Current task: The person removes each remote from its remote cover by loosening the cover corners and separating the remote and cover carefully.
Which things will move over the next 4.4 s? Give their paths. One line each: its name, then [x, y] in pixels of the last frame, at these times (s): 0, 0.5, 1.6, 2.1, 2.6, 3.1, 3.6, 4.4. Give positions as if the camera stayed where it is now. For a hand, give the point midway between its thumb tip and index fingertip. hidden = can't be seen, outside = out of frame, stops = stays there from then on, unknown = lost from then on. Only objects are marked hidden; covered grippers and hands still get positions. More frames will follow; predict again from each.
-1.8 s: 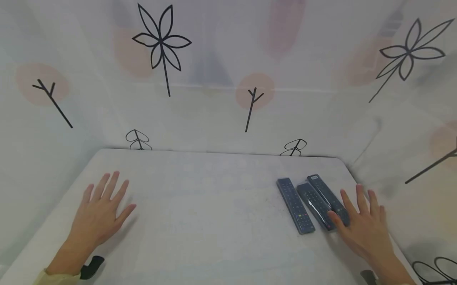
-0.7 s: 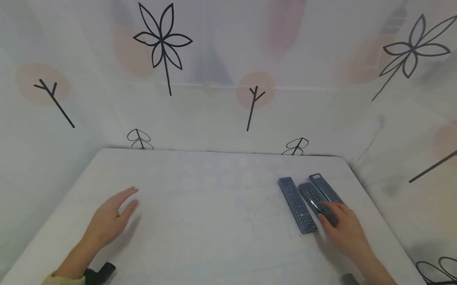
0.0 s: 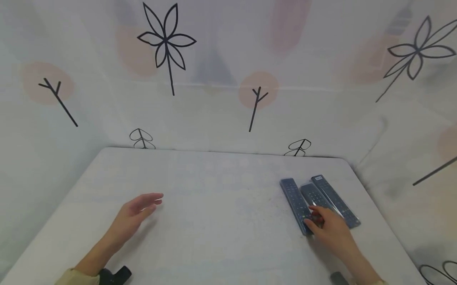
black remote control: [297, 207] [296, 206] [291, 209] [272, 211] [252, 222] [243, 228] [243, 226] [236, 222]
translucent blue remote cover: [297, 207] [296, 206] [291, 209] [272, 211] [252, 222] [243, 228] [243, 226] [236, 222]
left hand: [165, 201] [187, 211] [204, 205] [208, 203] [216, 202] [221, 203] [223, 209] [220, 206]
right hand: [316, 217] [312, 217] [307, 216] [289, 222] [271, 230] [264, 235] [266, 231] [261, 222]

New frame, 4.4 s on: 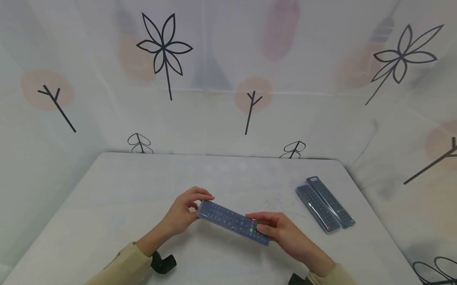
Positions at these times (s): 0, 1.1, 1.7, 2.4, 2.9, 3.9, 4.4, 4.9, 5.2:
black remote control: [233, 222] [233, 218] [230, 216] [229, 213] [224, 206] [229, 201] stops
translucent blue remote cover: [233, 222] [233, 218] [230, 216] [231, 214] [225, 209] [229, 205] stops
left hand: [217, 206] [217, 208] [220, 205] [225, 205] [224, 196] [237, 192] [240, 191] stops
right hand: [257, 221] [256, 220] [253, 222] [253, 219] [258, 201] [250, 186] [243, 187] stops

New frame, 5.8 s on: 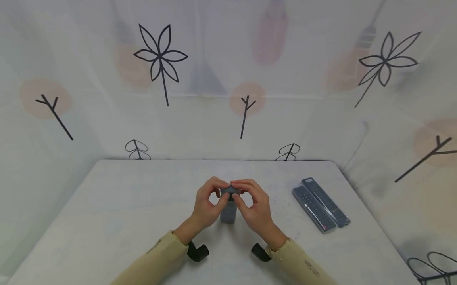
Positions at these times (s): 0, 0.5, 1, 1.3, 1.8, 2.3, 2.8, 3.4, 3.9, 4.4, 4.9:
right hand: [238, 191] [238, 190] [239, 189] [241, 187] [242, 185] stops

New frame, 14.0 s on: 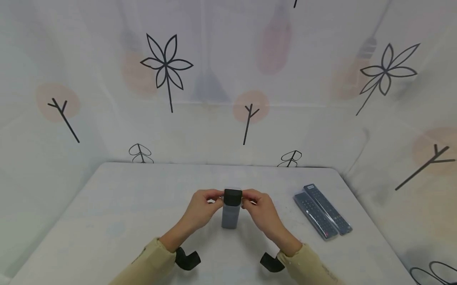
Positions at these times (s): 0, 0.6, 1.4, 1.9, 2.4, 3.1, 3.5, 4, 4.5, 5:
left hand: [231, 198] [232, 196] [230, 200] [230, 201] [230, 202] [229, 203] [230, 203] [229, 203] [229, 208] [229, 210]
right hand: [245, 198] [245, 197] [244, 200] [244, 201] [244, 204] [244, 204] [244, 204] [244, 206] [244, 211] [244, 212]

